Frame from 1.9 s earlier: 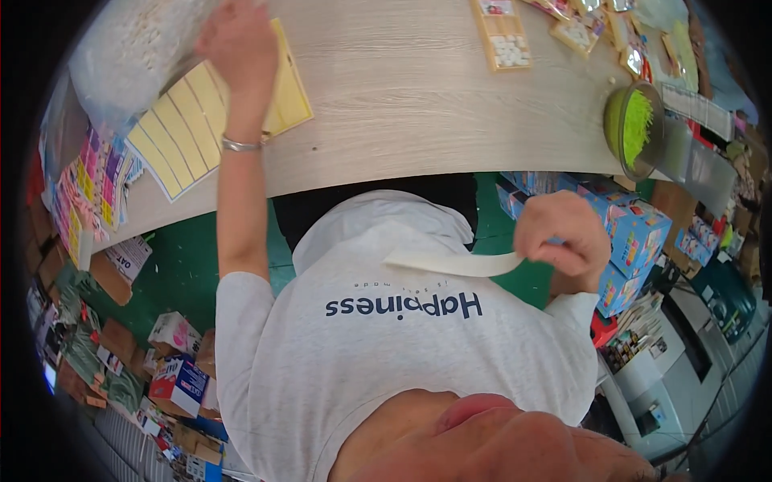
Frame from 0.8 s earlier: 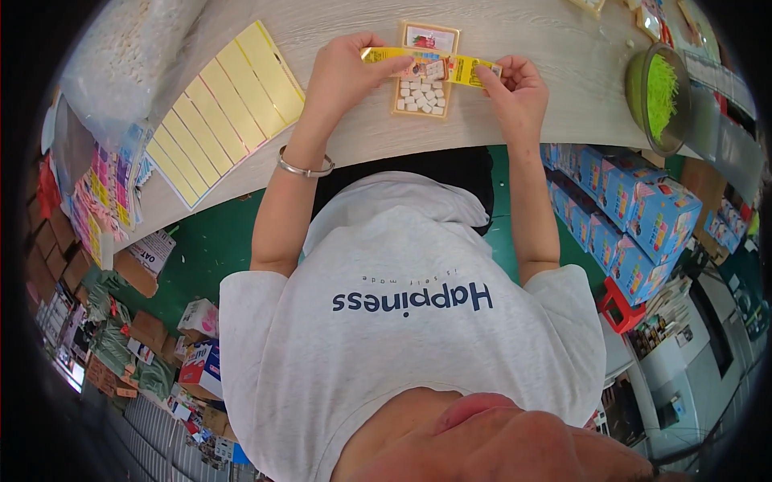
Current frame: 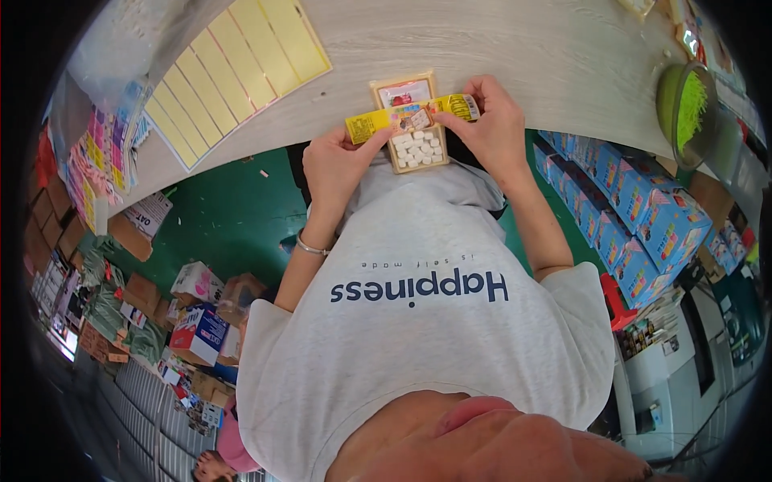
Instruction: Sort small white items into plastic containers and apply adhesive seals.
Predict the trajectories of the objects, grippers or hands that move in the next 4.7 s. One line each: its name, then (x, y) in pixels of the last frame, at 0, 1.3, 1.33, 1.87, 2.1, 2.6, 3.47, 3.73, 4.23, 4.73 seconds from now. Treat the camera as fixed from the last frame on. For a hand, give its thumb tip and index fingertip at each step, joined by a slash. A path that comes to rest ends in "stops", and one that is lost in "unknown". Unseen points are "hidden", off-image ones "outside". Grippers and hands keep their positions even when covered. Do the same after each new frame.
yellow printed adhesive label: (413, 118) (365, 178) (368, 179) (422, 204) (425, 183) outside hidden hidden hidden hidden
plastic tray filled with white pieces: (410, 123) (363, 306) (350, 307) (332, 278) (318, 302) outside hidden hidden hidden hidden
yellow sticker backing sheet: (235, 75) (235, 75) (235, 75) (235, 75) (235, 75) (235, 75) (246, 193) (253, 259) (267, 162) (248, 156)
left hand: (390, 132)/(364, 141) (402, 199)/(366, 187) (408, 196)/(379, 184) (396, 216)/(406, 213) (400, 200)/(412, 189) (309, 56)/(264, 6) (251, 233)/(246, 197) (239, 246)/(234, 215) (253, 173)/(264, 172) (175, 197)/(181, 194)
right hand: (439, 111)/(467, 96) (439, 195)/(438, 175) (430, 204)/(424, 187) (432, 219)/(443, 209) (432, 193)/(440, 188) outside (260, 143)/(243, 156) (260, 242)/(262, 239) (293, 117)/(269, 99) (325, 97)/(312, 50)

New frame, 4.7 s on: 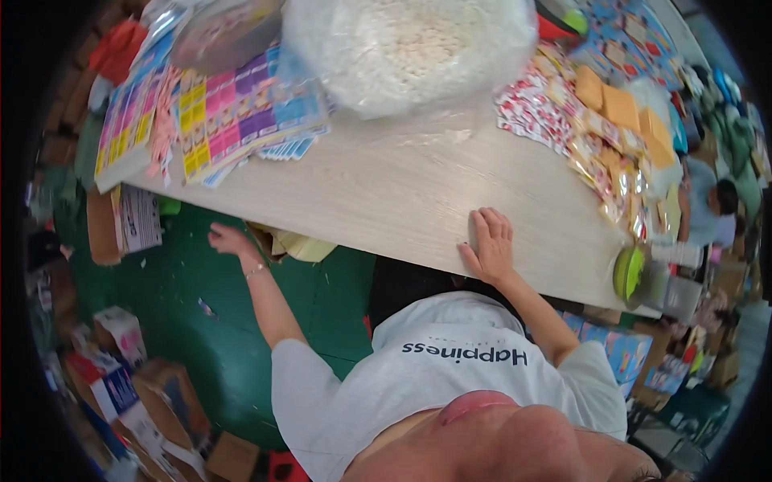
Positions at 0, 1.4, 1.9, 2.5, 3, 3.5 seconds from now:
stack of empty orange plastic trays: (589, 88) (589, 88) (596, 86) (572, 89) (510, 238) (475, 213)
left hand: (214, 223)/(217, 226) (570, 260)/(562, 256) (506, 247)/(506, 213) (517, 211)/(496, 173) (508, 231)/(510, 219) (489, 206)/(483, 193)
right hand: (465, 245)/(479, 212) (593, 153)/(604, 147) (578, 88)/(605, 101) (565, 121)/(583, 102) (537, 251)/(533, 248) (546, 225)/(544, 227)

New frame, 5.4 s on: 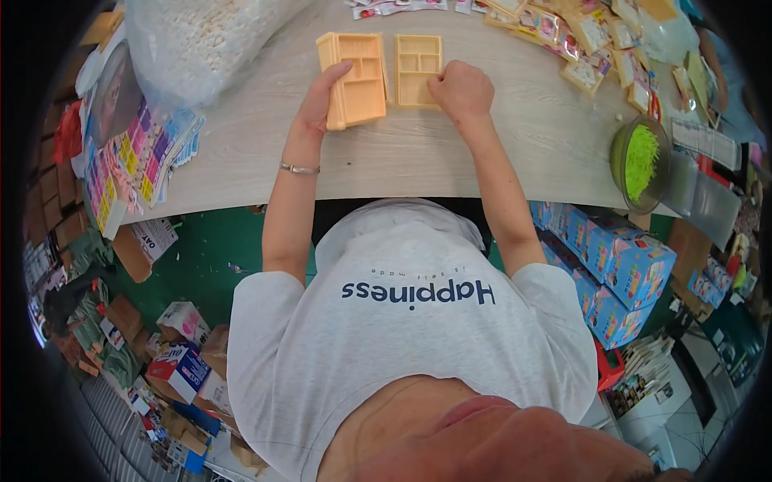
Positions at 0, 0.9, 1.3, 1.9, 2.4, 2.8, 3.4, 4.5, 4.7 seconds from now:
stack of empty orange plastic trays: (353, 80) (371, 124) (369, 127) (367, 123) (405, 135) (376, 127) (386, 163) (343, 195) (352, 185)
left hand: (349, 63)/(368, 60) (367, 127)/(370, 100) (352, 124)/(360, 99) (347, 107)/(372, 94) (411, 134)/(416, 112) (359, 115)/(377, 102) (371, 154)/(399, 134) (328, 188)/(360, 159) (347, 178)/(355, 151)
right hand: (442, 79)/(452, 84) (406, 130)/(410, 125) (399, 137)/(405, 139) (470, 79)/(483, 83) (437, 140)/(442, 141) (520, 86)/(531, 91) (418, 154)/(425, 154) (377, 177)/(384, 172) (394, 167)/(399, 165)

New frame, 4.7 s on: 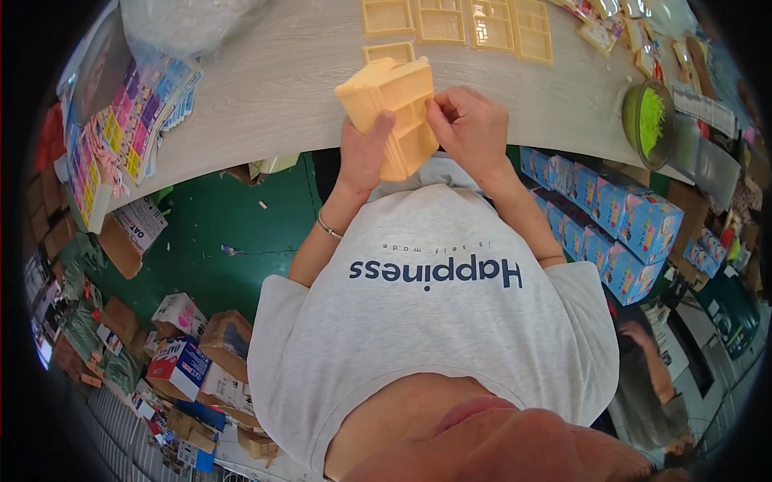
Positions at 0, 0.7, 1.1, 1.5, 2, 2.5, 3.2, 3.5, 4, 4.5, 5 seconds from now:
stack of empty orange plastic trays: (392, 117) (416, 127) (444, 125) (408, 109) (461, 129) (429, 101) (591, 23) hidden outside hidden hidden
empty orange compartment tray: (388, 54) (388, 54) (388, 54) (388, 54) (388, 54) (388, 54) (388, 54) (388, 54) (388, 54) (384, 78) (374, 56)
empty orange compartment tray: hidden (463, 76) (463, 76) (463, 76) (463, 76) (463, 76) (463, 76) (463, 76) (463, 76) (435, 76) (420, 89)
left hand: (385, 110)/(386, 88) (398, 115)/(419, 102) (448, 118)/(448, 100) (385, 87)/(413, 79) (467, 123)/(467, 106) (404, 78)/(435, 69) (520, 62)/(505, 7) (492, 72)/(486, 23) (478, 71)/(464, 15) (427, 88)/(423, 24) (477, 74)/(478, 28)
right hand: (434, 103)/(439, 102) (453, 124)/(457, 121) (478, 118)/(481, 120) (513, 84)/(522, 92) (487, 125)/(490, 126) (559, 103)/(566, 108) (567, 39)/(577, 13) unknown

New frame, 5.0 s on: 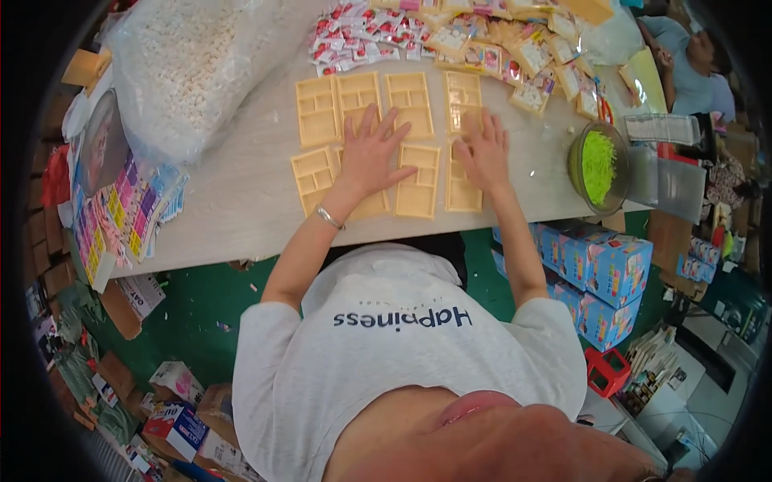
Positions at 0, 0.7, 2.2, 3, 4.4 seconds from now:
filled tray with purple label: hidden hidden (584, 8) (592, 101) hidden
left hand: (412, 170)/(407, 125) (285, 108)/(272, 90) outside (584, 115)/(599, 67) (398, 3)/outside
right hand: (458, 146)/(477, 114) outside (565, 14)/(582, 27) (636, 91)/(625, 88) outside

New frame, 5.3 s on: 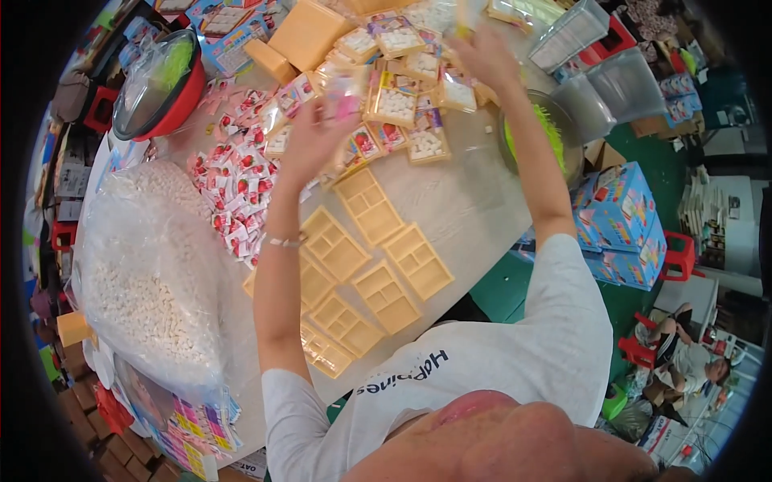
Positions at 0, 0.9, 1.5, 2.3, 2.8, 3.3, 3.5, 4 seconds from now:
empty orange compartment tray: (323, 349) (323, 349) (323, 349) (332, 374) (324, 365) (325, 364) (325, 364) (330, 344)
empty orange compartment tray: (347, 324) (347, 324) (347, 324) (351, 338) (350, 350) (350, 350) (350, 350) (355, 337)
empty orange compartment tray: (419, 261) (419, 261) (419, 261) (421, 278) (409, 284) (418, 275) (418, 275) hidden
left hand: (351, 118)/(329, 102) (394, 171)/(383, 141) (335, 308)/(292, 293) (348, 325)/(311, 308) (354, 337)/(312, 318) (341, 298)/(310, 276) (342, 308)/(299, 288) (363, 328)/(312, 318)
right hand: (443, 42)/(465, 43) (471, 69)/(491, 71) (344, 281)/(320, 254) (384, 250)/(368, 215) (386, 282)/(374, 242) (358, 273)/(340, 242) (363, 288)/(343, 254) unknown

